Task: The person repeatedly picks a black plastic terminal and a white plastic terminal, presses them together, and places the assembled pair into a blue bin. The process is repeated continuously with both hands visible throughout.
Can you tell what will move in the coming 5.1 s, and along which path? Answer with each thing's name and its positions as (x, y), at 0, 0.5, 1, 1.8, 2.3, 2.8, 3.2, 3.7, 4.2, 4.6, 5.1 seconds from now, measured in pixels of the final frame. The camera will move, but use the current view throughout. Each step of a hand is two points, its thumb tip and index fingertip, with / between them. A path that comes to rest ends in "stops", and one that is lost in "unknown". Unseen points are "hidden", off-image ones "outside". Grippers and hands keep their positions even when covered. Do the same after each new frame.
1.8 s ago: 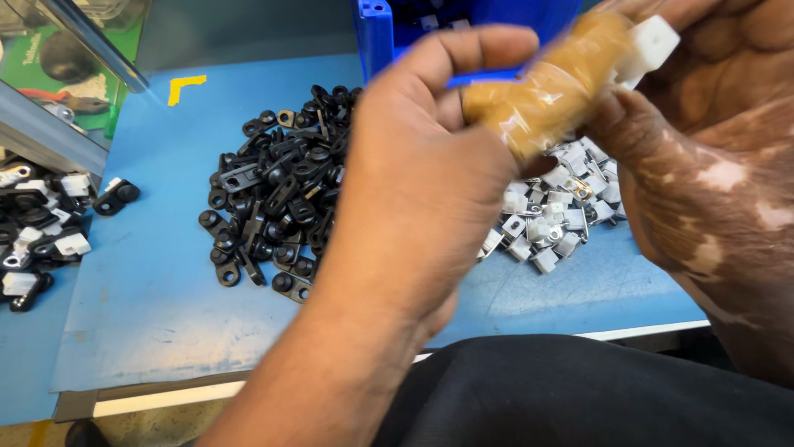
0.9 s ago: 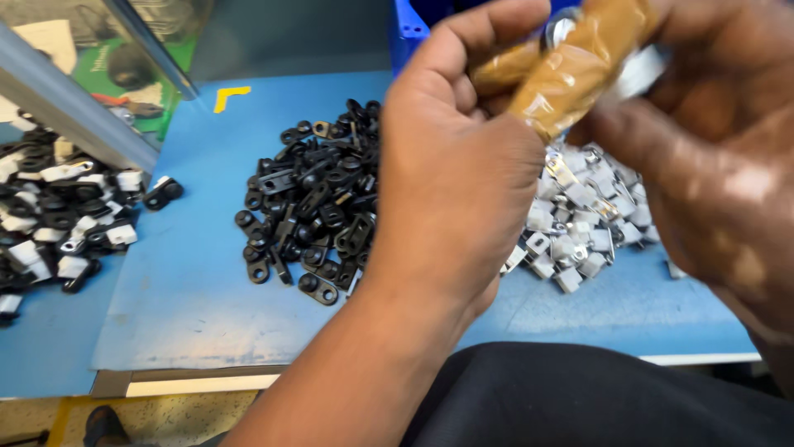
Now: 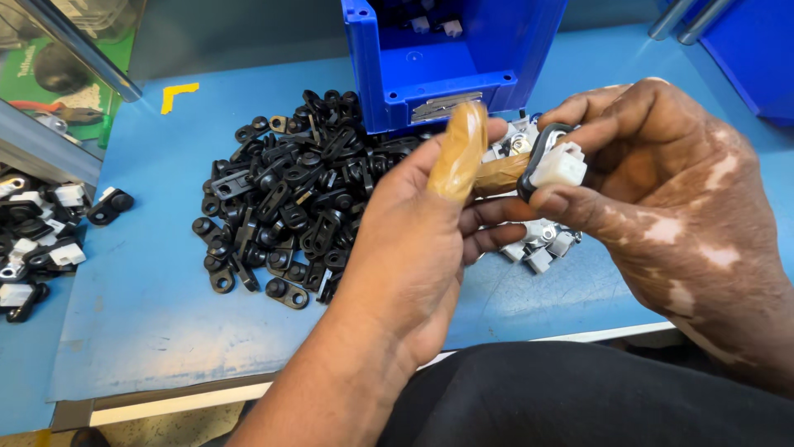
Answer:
white plastic terminal: (558, 168) (543, 217) hidden hidden hidden hidden hidden hidden hidden hidden hidden
black plastic terminal: (537, 159) (526, 242) hidden hidden hidden hidden hidden hidden hidden hidden hidden
white plastic terminal: hidden hidden hidden (538, 128) (565, 76) (564, 106) (597, 69) (647, 70) (585, 117) (579, 126) (489, 12)
black plastic terminal: hidden hidden hidden (511, 156) (548, 120) (531, 164) (540, 110) (557, 100) (575, 91) (590, 82) (465, 46)
left hand: (477, 135)/(507, 139) (509, 212)/(503, 198) (443, 178)/(440, 143) (473, 140)/(499, 142) (541, 126)/(542, 68) (511, 114)/(512, 65) (488, 114)/(489, 99) (542, 72)/(521, 19) (540, 116)/(525, 49) (528, 134)/(511, 78) (423, 160)/(421, 137)
right hand: (548, 195)/(570, 150) (537, 238)/(538, 189) (481, 174)/(485, 160) (549, 157)/(554, 120) (565, 88)/(554, 57) (546, 133)/(584, 67) (571, 96)/(625, 37) (590, 63)/(599, 46) (541, 168)/(619, 72) (551, 167)/(620, 101) (551, 75)/(574, 19)

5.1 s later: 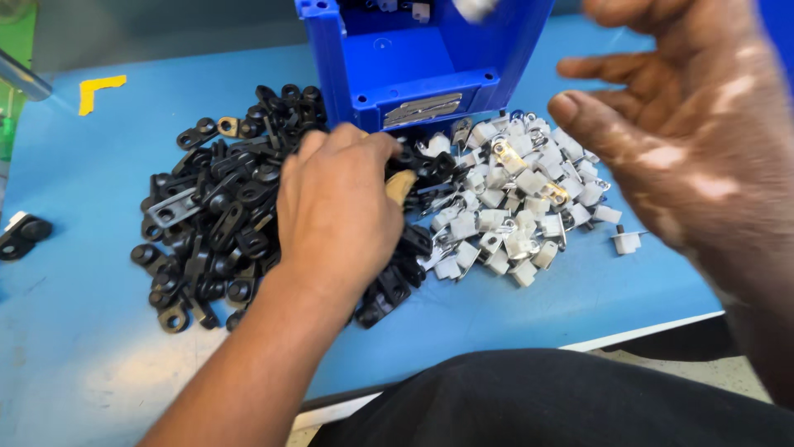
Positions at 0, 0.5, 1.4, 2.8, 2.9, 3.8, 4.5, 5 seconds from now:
white plastic terminal: (475, 7) (339, 6) hidden hidden hidden hidden hidden hidden
black plastic terminal: (447, 49) (347, 11) hidden hidden hidden hidden hidden hidden
black plastic terminal: hidden (377, 137) (475, 205) (565, 106) (556, 124) (579, 157) (543, 83) (610, 136)
white plastic terminal: hidden (523, 145) (526, 157) (614, 87) (606, 92) (696, 108) (679, 96) (664, 154)
left hand: (398, 177)/(394, 150) (360, 105)/(378, 109) (445, 154)/(467, 177) (579, 171)/(573, 72) (566, 151)/(547, 20) (521, 132)/(518, 93) (535, 152)/(509, 29) (597, 110)/(562, 58)
right hand: (555, 95)/(579, 22) (519, 158)/(501, 147) (598, 182)/(549, 130) (620, 113)/(625, 62) (620, 149)/(628, 75) (641, 162)/(726, 81) (617, 132)/(626, 85) (636, 194)/(692, 113)

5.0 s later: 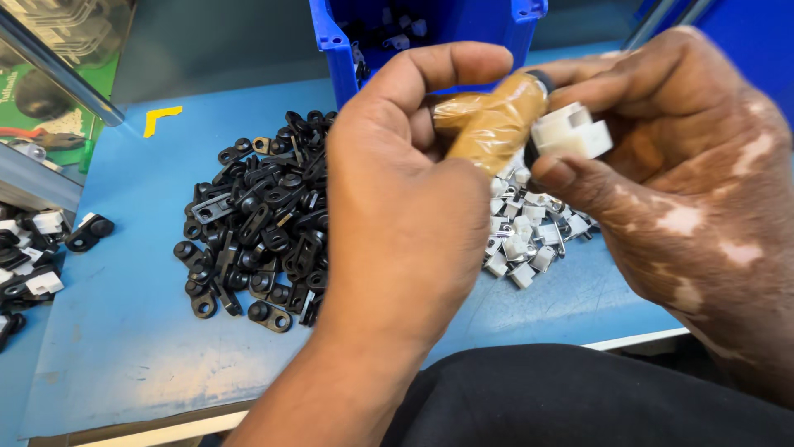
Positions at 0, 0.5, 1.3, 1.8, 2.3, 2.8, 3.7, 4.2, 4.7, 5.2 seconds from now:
black plastic terminal: (536, 124) (574, 119) hidden hidden hidden hidden hidden hidden hidden hidden
white plastic terminal: (572, 134) (578, 176) hidden hidden hidden hidden hidden hidden hidden hidden
black plastic terminal: hidden hidden hidden (403, 156) (498, 175) (534, 166) (507, 194) (545, 89) (523, 96) (534, 68)
white plastic terminal: hidden hidden hidden (492, 204) (530, 133) (530, 117) (537, 127) (579, 88) (612, 77) (598, 116)
left hand: (523, 105)/(502, 71) (521, 192)/(509, 128) (412, 212)/(403, 192) (374, 183)/(379, 154) (466, 139)/(495, 135) (480, 168)/(488, 138) (481, 143)/(485, 106) (484, 144)/(478, 80) (484, 99)/(481, 35) (515, 123)/(499, 41)
right hand: (553, 164)/(590, 103) (526, 229)/(608, 134) (544, 159)/(559, 82) (494, 219)/(501, 208) (539, 146)/(546, 99) (547, 139)/(538, 102) (533, 152)/(567, 88) (543, 134)/(587, 92) (552, 90)/(567, 83) (582, 142)/(603, 89)

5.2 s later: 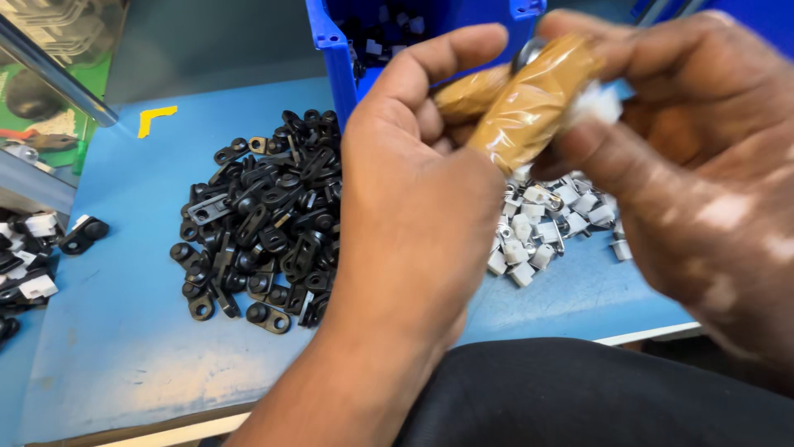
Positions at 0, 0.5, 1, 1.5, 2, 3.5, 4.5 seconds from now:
black plastic terminal: (530, 57) (538, 153) (502, 113) hidden hidden hidden hidden
white plastic terminal: (595, 107) (550, 179) (519, 117) hidden hidden hidden hidden
black plastic terminal: hidden hidden hidden (404, 156) (423, 196) (502, 144) (519, 96)
white plastic terminal: hidden hidden hidden hidden (458, 230) (540, 100) (600, 70)
left hand: (511, 115)/(494, 30) (497, 144)/(498, 105) (416, 247)/(405, 238) (391, 169)/(392, 142) (387, 186)/(411, 175) (482, 108)/(491, 61) (470, 101)/(472, 73)
right hand: (580, 134)/(601, 78) (521, 235)/(595, 162) (534, 133)/(536, 129) (469, 233)/(461, 224) (454, 245)/(461, 215) (532, 126)/(566, 68) (543, 90)/(556, 74)

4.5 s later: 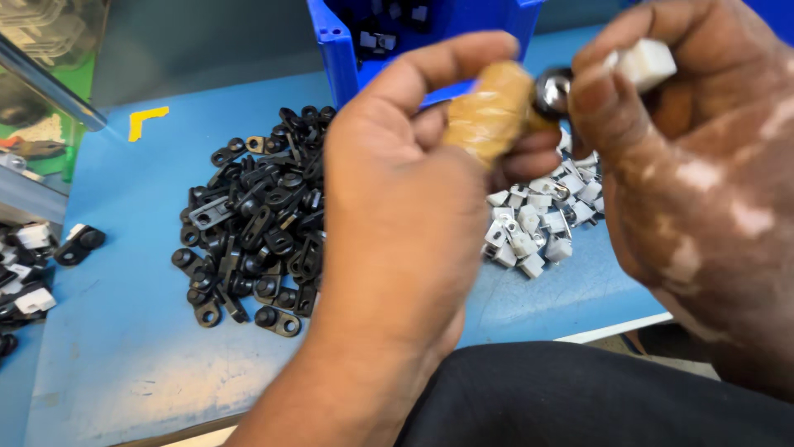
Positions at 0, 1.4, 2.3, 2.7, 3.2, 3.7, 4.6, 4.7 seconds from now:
black plastic terminal: (555, 93) (584, 119) hidden hidden hidden hidden hidden hidden
white plastic terminal: (645, 65) (604, 138) hidden hidden hidden hidden hidden hidden
black plastic terminal: hidden hidden hidden (454, 185) (456, 187) (521, 145) (565, 138) (553, 131)
white plastic terminal: hidden hidden hidden (520, 178) (532, 149) (543, 135) (574, 84) (570, 93)
black plastic terminal: hidden hidden hidden (473, 252) (492, 283) stops
left hand: (503, 99)/(500, 71) (516, 190)/(532, 101) (435, 217)/(430, 201) (410, 173)/(447, 181) (436, 168)/(455, 157) (493, 134)/(523, 155) (543, 141)/(555, 71) (513, 168)/(517, 89)
right hand: (586, 87)/(595, 70) (585, 201)/(648, 139) (496, 247)/(499, 228) (535, 191)/(541, 171) (549, 168)/(542, 147) (569, 158)/(563, 121) (587, 104)/(577, 55) (592, 132)/(596, 71)

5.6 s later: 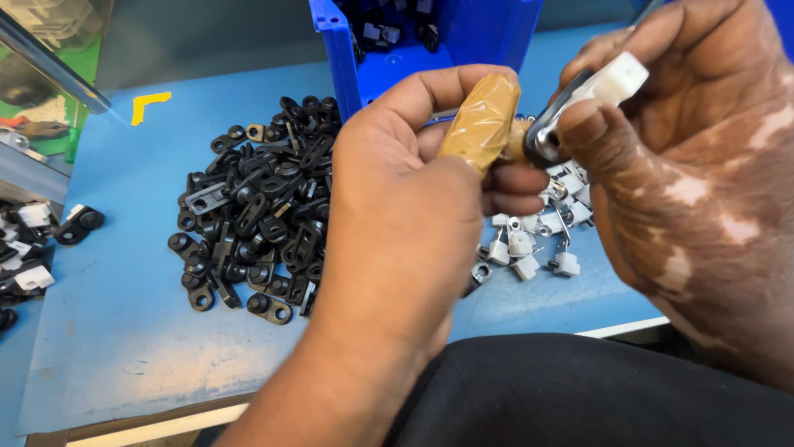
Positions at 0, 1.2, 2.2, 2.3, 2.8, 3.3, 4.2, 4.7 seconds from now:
black plastic terminal: (553, 124) (511, 187) hidden hidden hidden hidden hidden hidden
white plastic terminal: (615, 82) (550, 161) (542, 184) (557, 266) (363, 42) stops
black plastic terminal: (476, 277) (476, 277) (476, 277) (476, 277) (475, 247) (486, 202) (554, 181) (509, 132)
white plastic terminal: hidden hidden hidden hidden hidden (542, 167) (550, 91) (540, 95)
left hand: (499, 126)/(514, 85) (504, 135)/(502, 40) (501, 187)/(489, 134) (465, 251)/(451, 219) (470, 271)/(460, 249) (457, 192)/(471, 179) (521, 141)/(504, 112) (487, 135)/(493, 59)
right hand: (578, 114)/(620, 69) (485, 198)/(544, 83) (537, 235)/(534, 173) (532, 185)/(534, 132) (532, 278)/(529, 243) (547, 193)/(548, 166) (543, 114)/(525, 83) (545, 125)/(563, 60)

